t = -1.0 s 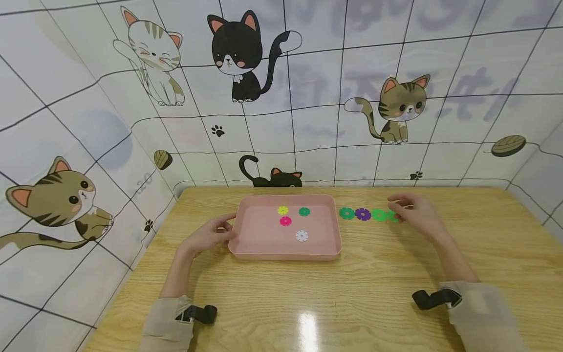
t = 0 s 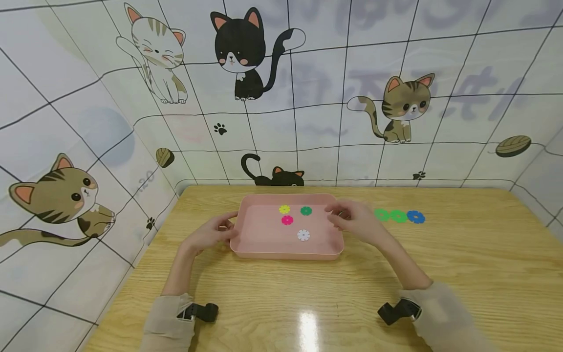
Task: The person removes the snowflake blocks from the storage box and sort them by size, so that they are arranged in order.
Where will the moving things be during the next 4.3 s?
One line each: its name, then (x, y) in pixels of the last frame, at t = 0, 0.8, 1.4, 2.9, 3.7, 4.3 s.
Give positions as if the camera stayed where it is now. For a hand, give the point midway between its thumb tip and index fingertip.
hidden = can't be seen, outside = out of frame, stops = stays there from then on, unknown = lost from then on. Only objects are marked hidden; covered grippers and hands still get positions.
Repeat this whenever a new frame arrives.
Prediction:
white snowflake block: (304, 235) (303, 234) (303, 235) (363, 212) (426, 216) (433, 217)
right hand: (331, 216) (304, 234) (305, 236) (369, 209) (433, 214) (441, 216)

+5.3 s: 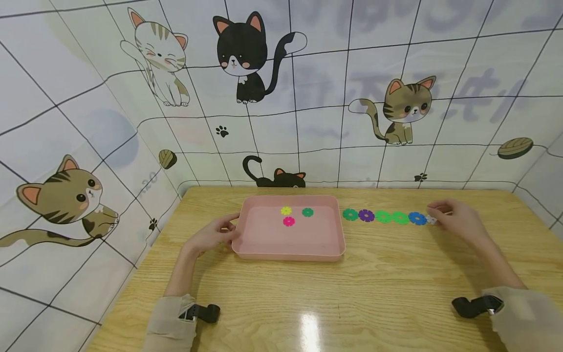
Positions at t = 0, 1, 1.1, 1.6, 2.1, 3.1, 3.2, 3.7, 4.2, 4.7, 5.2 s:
pink snowflake block: (289, 222) (289, 222) (289, 222) (289, 222) (289, 222) (297, 222) (299, 221) (314, 212) (345, 201) (389, 195) (428, 203)
right hand: (432, 209) (351, 205) (342, 205) (309, 215) (294, 219) (300, 220) (302, 219) (316, 213) (349, 198) (397, 191) (436, 200)

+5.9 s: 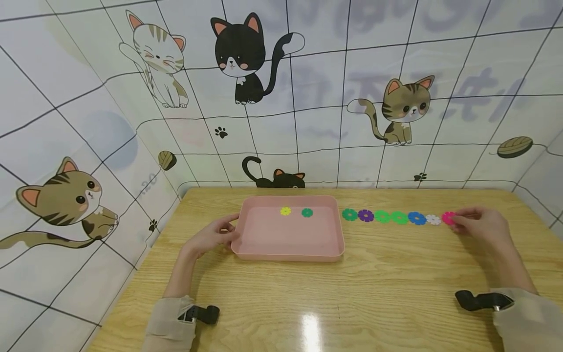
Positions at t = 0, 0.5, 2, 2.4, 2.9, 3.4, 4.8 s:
right hand: (458, 215) (460, 218) (420, 207) (395, 206) (355, 209) (317, 213) (306, 219)

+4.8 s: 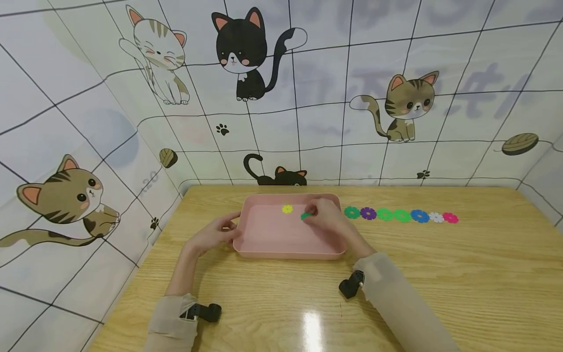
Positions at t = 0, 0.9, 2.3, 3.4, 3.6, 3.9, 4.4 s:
small dark green snowflake block: (306, 215) (318, 209) (422, 195) (471, 216) (469, 217) (468, 218) (465, 218)
right hand: (308, 217) (321, 206) (430, 193) (479, 213) stops

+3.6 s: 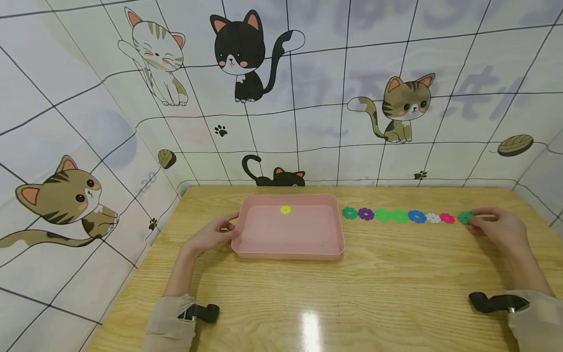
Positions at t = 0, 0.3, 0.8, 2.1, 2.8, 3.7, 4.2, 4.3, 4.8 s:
right hand: (475, 215) (474, 216) (475, 212) (379, 207) (322, 208) (289, 208) (286, 211) stops

